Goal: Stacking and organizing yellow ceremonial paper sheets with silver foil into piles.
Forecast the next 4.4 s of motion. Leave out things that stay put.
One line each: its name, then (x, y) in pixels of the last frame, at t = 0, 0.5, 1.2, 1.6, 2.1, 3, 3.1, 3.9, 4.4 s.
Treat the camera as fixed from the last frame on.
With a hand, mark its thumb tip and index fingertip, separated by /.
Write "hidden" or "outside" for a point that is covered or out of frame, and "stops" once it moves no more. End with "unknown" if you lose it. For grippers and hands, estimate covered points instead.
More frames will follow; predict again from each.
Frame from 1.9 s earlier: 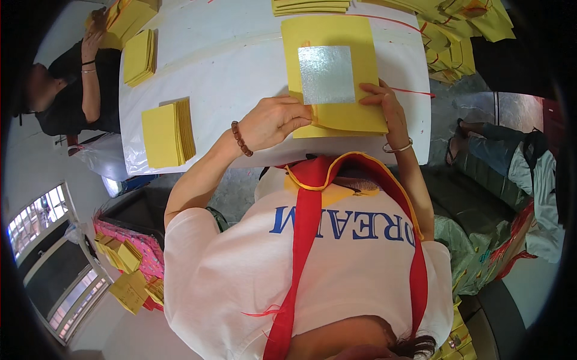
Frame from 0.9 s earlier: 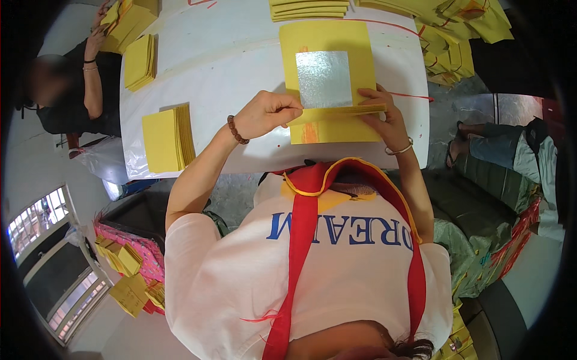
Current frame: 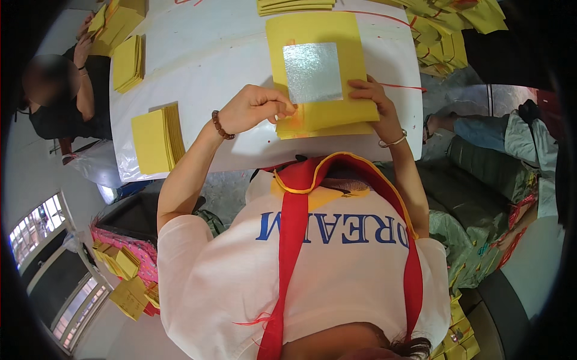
bunch of yellow foil paper sheets: (320, 74) (322, 70) (314, 89) (303, 83) (326, 101) (326, 101) (327, 102) (327, 97) (329, 93)
left hand: (284, 107)/(292, 110) (283, 108)/(294, 93) (278, 114)/(283, 108) (267, 103)/(270, 102) (285, 122)/(293, 114) (294, 120)/(280, 81) (294, 120)/(281, 81) (328, 140)/(349, 109) (314, 119)/(339, 99)
right hand: (356, 110)/(351, 94) (359, 106)/(354, 94) (342, 118)/(338, 110) (338, 108)/(342, 106) (362, 126)/(358, 115) (360, 117)/(364, 99) (360, 117)/(364, 99) (355, 110)/(359, 95) (378, 177)/(395, 184)

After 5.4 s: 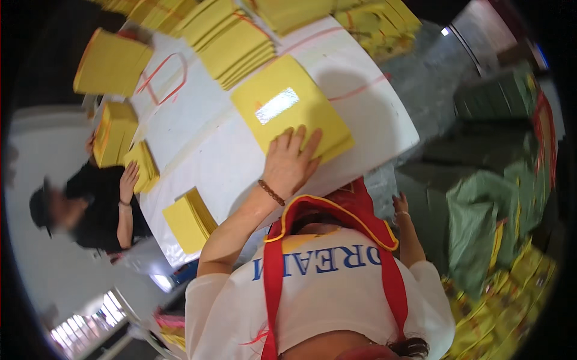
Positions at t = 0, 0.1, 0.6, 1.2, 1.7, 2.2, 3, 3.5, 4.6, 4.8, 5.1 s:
bunch of yellow foil paper sheets: (305, 129) (299, 131) (302, 127) (230, 45) (243, 58) (230, 49) stops
bunch of yellow foil paper sheets: hidden hidden hidden (290, 122) (290, 122) (290, 122) (287, 118) (287, 116) (300, 138) (294, 123) (289, 120)
left hand: (313, 160)/(319, 132) (309, 160)/(310, 132) (301, 152)/(302, 128) (221, 53)/(223, 33) (250, 64)/(241, 50) (234, 54)/(223, 44) (288, 169)/(287, 158) (280, 159)/(282, 158) (279, 180)/(287, 167) (271, 154)/(270, 149) (266, 139)/(270, 143)
right hand: (391, 195)/(399, 191) (398, 188)/(403, 184) (365, 114)/(354, 97) (337, 137)/(326, 121) (335, 139)/(326, 123) (335, 136)/(326, 122) (335, 116)/(325, 118) (336, 108)/(325, 116) (343, 143)/(331, 136) (325, 124)/(319, 111) (315, 114)/(311, 92)

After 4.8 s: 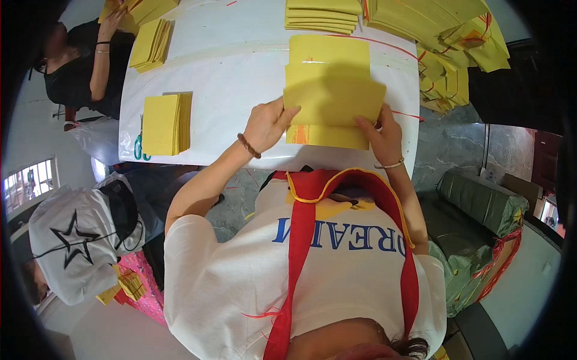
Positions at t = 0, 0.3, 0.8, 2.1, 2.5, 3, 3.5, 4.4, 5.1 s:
bunch of yellow foil paper sheets: (332, 99) (329, 93) (332, 88) (322, 0) outside (326, 3) (325, 17) stops
left hand: (295, 109)/(294, 105) (298, 94)/(296, 99) (310, 99)/(312, 78) (277, 18)/(291, 1) (319, 10)/outside (328, 32)/(331, 8) (309, 116)/(322, 95) (303, 117)/(304, 119) (296, 124)/(309, 96)
right hand: (356, 120)/(359, 107) (355, 106)/(364, 88) (355, 98)/(361, 84) (390, 132)/(388, 119) (372, 131)/(371, 118) (367, 126)/(372, 111) (351, 127)/(352, 114) (373, 104)/(358, 112) (360, 116)/(359, 100)

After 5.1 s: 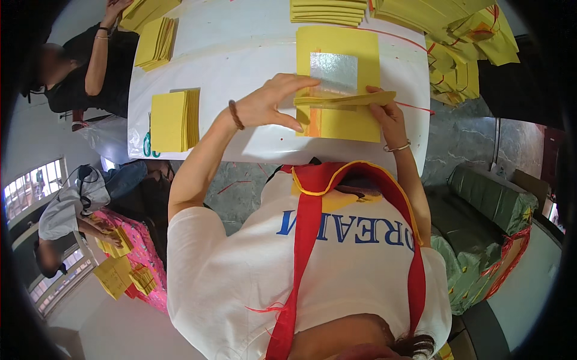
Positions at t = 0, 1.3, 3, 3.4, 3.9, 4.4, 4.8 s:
bunch of yellow foil paper sheets: (339, 79) (337, 96) outside outside outside outside outside
left hand: (304, 116)/(316, 87) (307, 97)/(306, 102) (259, 14)/outside outside (331, 8)/outside (329, 18)/outside (322, 10)/outside
right hand: (369, 108)/(368, 91) (366, 103)/(373, 87) (383, 56)/(373, 46) outside outside (361, 6)/(353, 1) (370, 10)/(356, 15)

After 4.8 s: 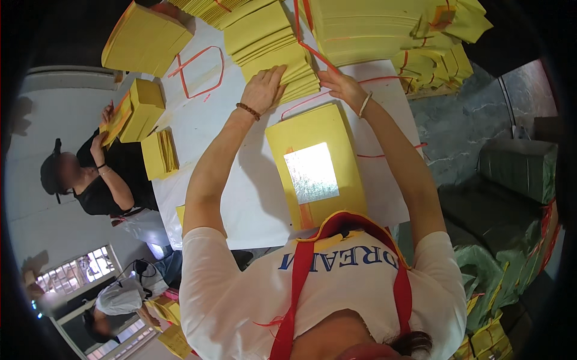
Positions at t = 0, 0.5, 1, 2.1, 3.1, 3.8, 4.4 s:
bunch of yellow foil paper sheets: (277, 64) (277, 63) (271, 61) (275, 61) (273, 68) (284, 73) (281, 73)
left hand: (284, 87)/(286, 65) (280, 87)/(299, 75) (281, 91)/(292, 72) (283, 98)/(294, 73) (295, 96)/(303, 72) (295, 106)/(292, 72) (293, 104)/(289, 69)
right hand: (326, 66)/(319, 72) (323, 66)/(318, 72) (322, 63)/(315, 64) (300, 79)/(302, 76) (292, 68)/(291, 58) (312, 98)/(296, 65) (313, 100)/(295, 63)

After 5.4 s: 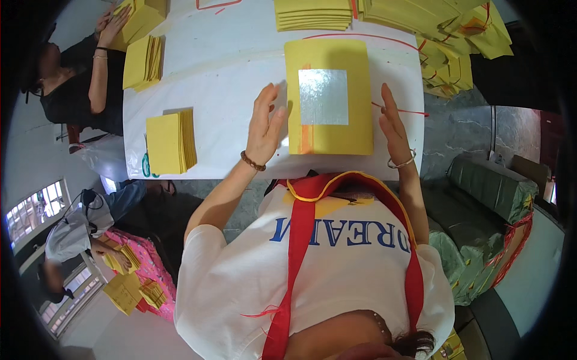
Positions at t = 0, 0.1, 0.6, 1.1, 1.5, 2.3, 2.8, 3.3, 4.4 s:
bunch of yellow foil paper sheets: (328, 96) (328, 96) (328, 96) (329, 98) (330, 99) (329, 96) (331, 94) (331, 119) (330, 103)
left hand: (282, 111)/(275, 85) (273, 105)/(267, 91) (290, 114)/(282, 93) (311, 154)/(316, 138) (309, 142)/(309, 137) (305, 131)/(308, 130) (296, 122)/(311, 110) (298, 138)/(298, 131) (299, 104)/(295, 105)
right hand: (377, 117)/(382, 88) (377, 114)/(382, 89) (382, 110)/(374, 90) (362, 132)/(353, 121) (370, 128)/(355, 122) (361, 135)/(357, 120) (364, 125)/(359, 109) (359, 149)/(359, 135) (355, 112)/(361, 94)

